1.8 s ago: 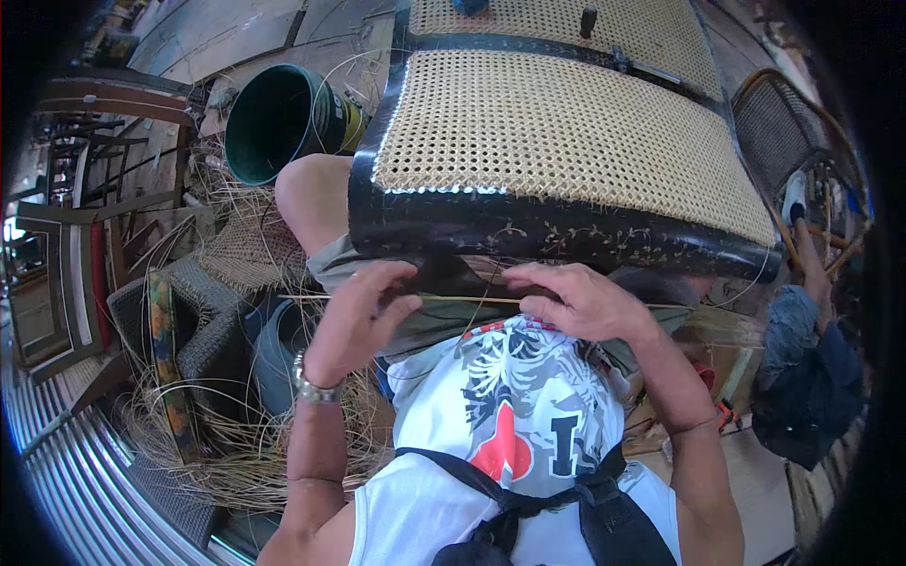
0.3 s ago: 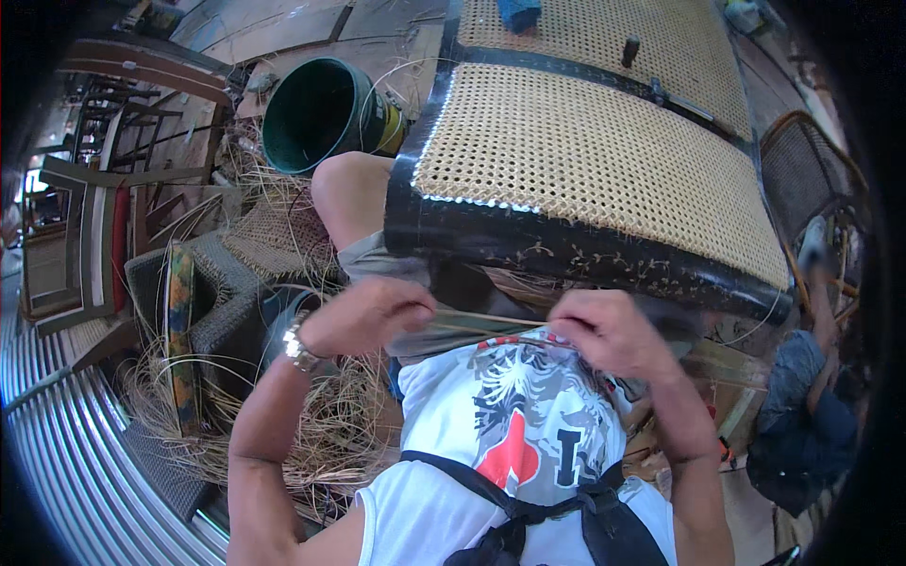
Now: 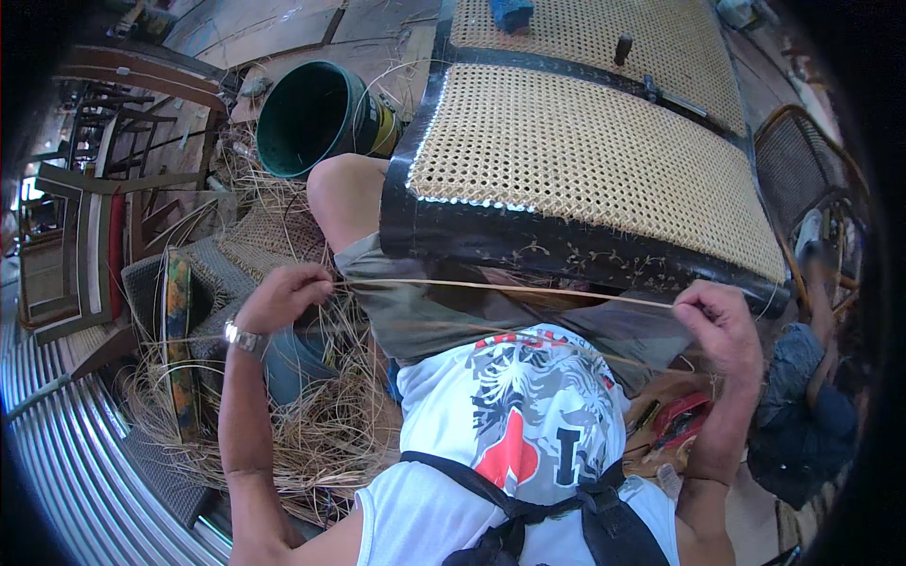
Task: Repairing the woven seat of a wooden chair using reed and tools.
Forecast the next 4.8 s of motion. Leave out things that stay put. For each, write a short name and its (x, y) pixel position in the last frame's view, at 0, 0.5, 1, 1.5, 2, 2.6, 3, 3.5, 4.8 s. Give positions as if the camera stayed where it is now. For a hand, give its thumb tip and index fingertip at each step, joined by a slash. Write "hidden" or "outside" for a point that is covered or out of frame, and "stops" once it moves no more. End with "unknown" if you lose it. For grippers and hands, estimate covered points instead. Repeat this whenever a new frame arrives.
long thin reed strand: (503, 287) (559, 245) (480, 232) (680, 126) (630, 194) (502, 191) (561, 147) (458, 122) (276, 206)
left hand: (327, 288)/(326, 290) (230, 250)/(228, 257) (104, 253)/(103, 268) (43, 330)/(43, 340) (375, 194)/(376, 110) (327, 239)/(336, 232) (490, 189)/(496, 186) (437, 176)/(458, 184) (62, 127)/(70, 112)
right hand: (680, 312)/(681, 312) (775, 296)/(774, 299) (767, 293)/(766, 299) (736, 181)/(734, 186) (501, 219)/(502, 214) (640, 175)/(637, 176) (631, 123)/(630, 132) (476, 88)/(464, 74) (386, 114)/(379, 150)

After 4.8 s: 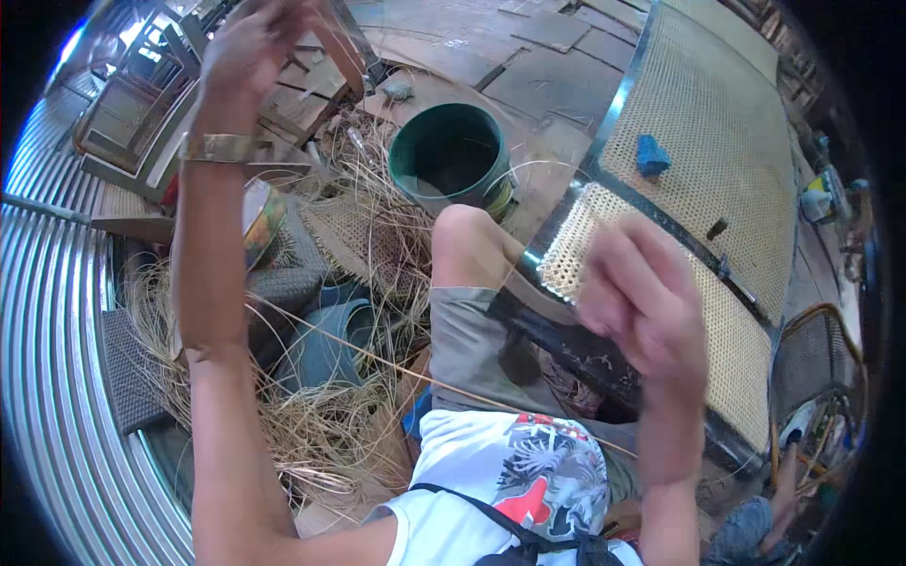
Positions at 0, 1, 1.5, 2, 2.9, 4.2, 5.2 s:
long thin reed strand: (467, 233) (600, 261) (586, 279) (575, 303) (555, 371) (630, 344) (636, 354)
small dark cutting tool: hidden hidden hidden hidden (643, 553) (761, 398) (631, 551)
left hand: outside (571, 253)/(587, 236) (414, 255)/(410, 258) (560, 306)/(565, 306) (537, 359)/(536, 365) (609, 359)/(612, 366) (627, 362)/(624, 363)
right hand: (611, 238)/(587, 254) (637, 281)/(638, 281) (697, 312)/(700, 316) (591, 305)/(596, 301) (691, 532)/(686, 531) (744, 397)/(740, 390) (563, 546)/(569, 549)

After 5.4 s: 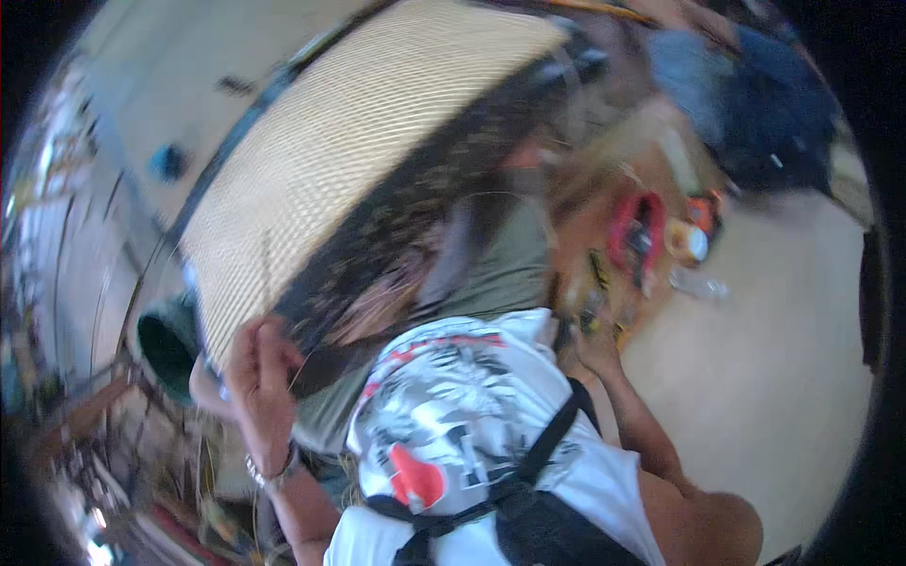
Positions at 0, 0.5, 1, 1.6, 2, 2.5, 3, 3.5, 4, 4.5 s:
long thin reed strand: (266, 304) (271, 404) (254, 475) (256, 451) (263, 458) (266, 461) (236, 441) (242, 276) (271, 298) (321, 295)
yellow and green handled snips: (587, 314) (607, 322) (253, 335) (240, 467) (249, 471) (255, 467) (338, 310) (616, 316) stops
left hand: (264, 331)/(276, 325) (280, 425)/(290, 418) (273, 469)/(279, 461) (267, 462)/(272, 451) (277, 466)/(284, 460) (278, 469)/(288, 463) (250, 446)/(252, 435) (250, 315)/(257, 296) (275, 329)/(283, 320) (323, 323)/(332, 315)
right hand: (574, 327)/(596, 305) (596, 334)/(610, 306) (301, 313)/(278, 280) (267, 457)/(263, 445) (269, 470)/(270, 452) (273, 472)/(272, 456) (382, 359)/(336, 289) (600, 316)/(621, 307) (568, 299)/(583, 292) (569, 304)/(574, 299)

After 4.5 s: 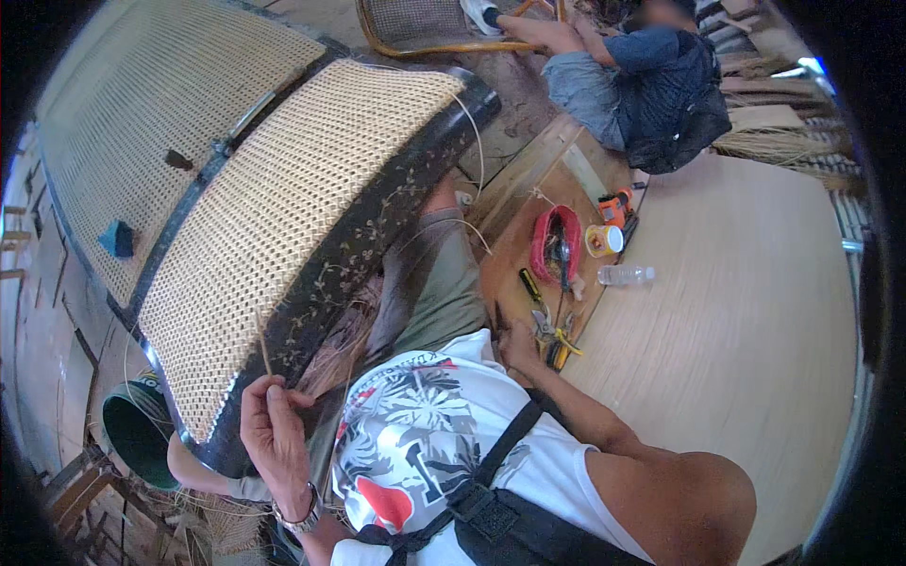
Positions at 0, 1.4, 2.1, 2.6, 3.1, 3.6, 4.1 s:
long thin reed strand: (266, 361) (223, 416) (184, 480) (211, 432) (184, 449) (236, 513) (252, 483)
flat steel knife: (501, 320) (196, 340) (205, 350) (210, 372) (180, 377) (188, 421) (227, 451)
left hand: (272, 386)/(279, 378) (235, 433)/(243, 423) (198, 484)/(195, 475) (220, 436)/(211, 433) (189, 442)/(191, 442) (209, 461)/(207, 467) (273, 484)/(233, 473)
right hand: (503, 335)/(507, 329) (183, 369)/(183, 362) (201, 389)/(195, 384) (214, 412)/(209, 410) (176, 414)/(179, 414) (188, 447)/(200, 449) (249, 485)/(256, 480)

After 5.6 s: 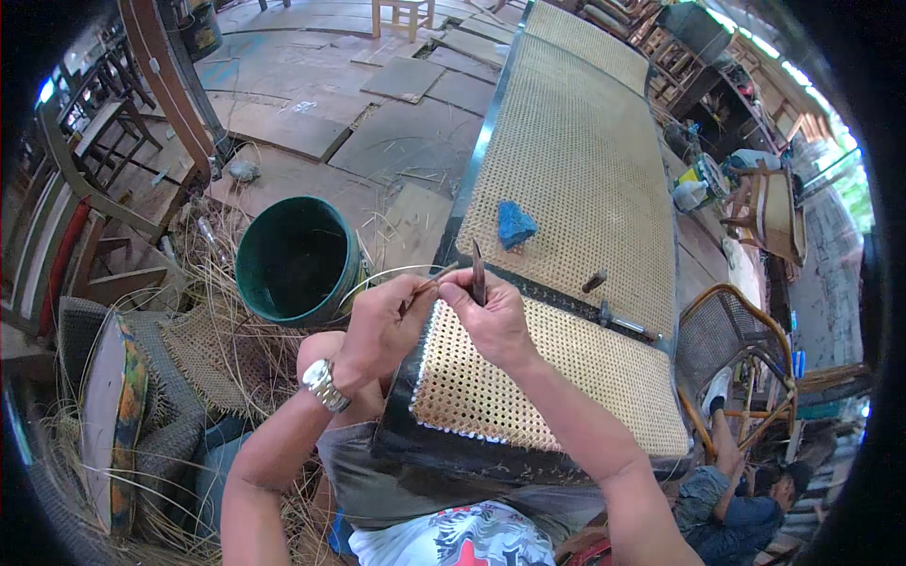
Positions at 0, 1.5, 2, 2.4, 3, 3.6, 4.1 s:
flat steel knife: (478, 275) (451, 261) (440, 261) (438, 262) (441, 270) (437, 273) (446, 268)
left hand: (432, 297)/(429, 288) (430, 286)/(425, 283) stops
right hand: (442, 287)/(439, 285) (451, 273)/(446, 270) (454, 274)/(451, 270) (454, 273)/(450, 271) (457, 278)/(452, 273) (445, 283)/(441, 278) (442, 276)/(442, 270)

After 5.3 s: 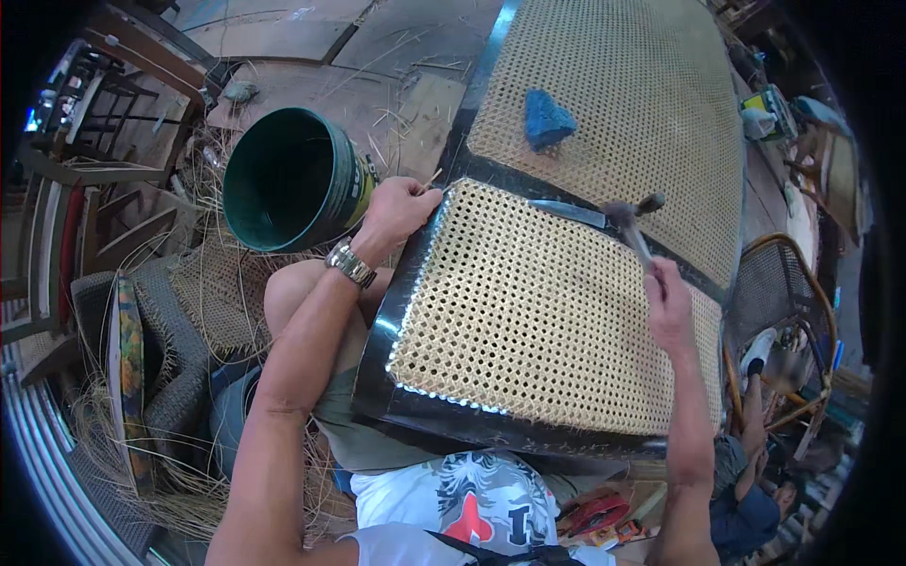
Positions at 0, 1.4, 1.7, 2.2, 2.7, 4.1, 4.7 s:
long thin reed strand: (432, 180) (450, 185) (443, 185) (436, 175) (460, 175) (313, 209) (308, 211)
metal-handled hammer: (640, 246) (511, 198) (500, 187) (497, 187) (602, 178) (609, 172) (609, 164)
left hand: (436, 194)/(424, 208) (446, 202)/(442, 193) (446, 205)/(444, 197) (435, 190)/(435, 189) (456, 178)/(456, 175) (444, 122)/(444, 119) (415, 145)/(419, 134)
right hand: (649, 279)/(652, 268) (534, 225)/(528, 196) (526, 223)/(522, 193) (518, 219)/(513, 194) (609, 211)/(615, 188) (582, 214)/(582, 193) (599, 204)/(597, 199)

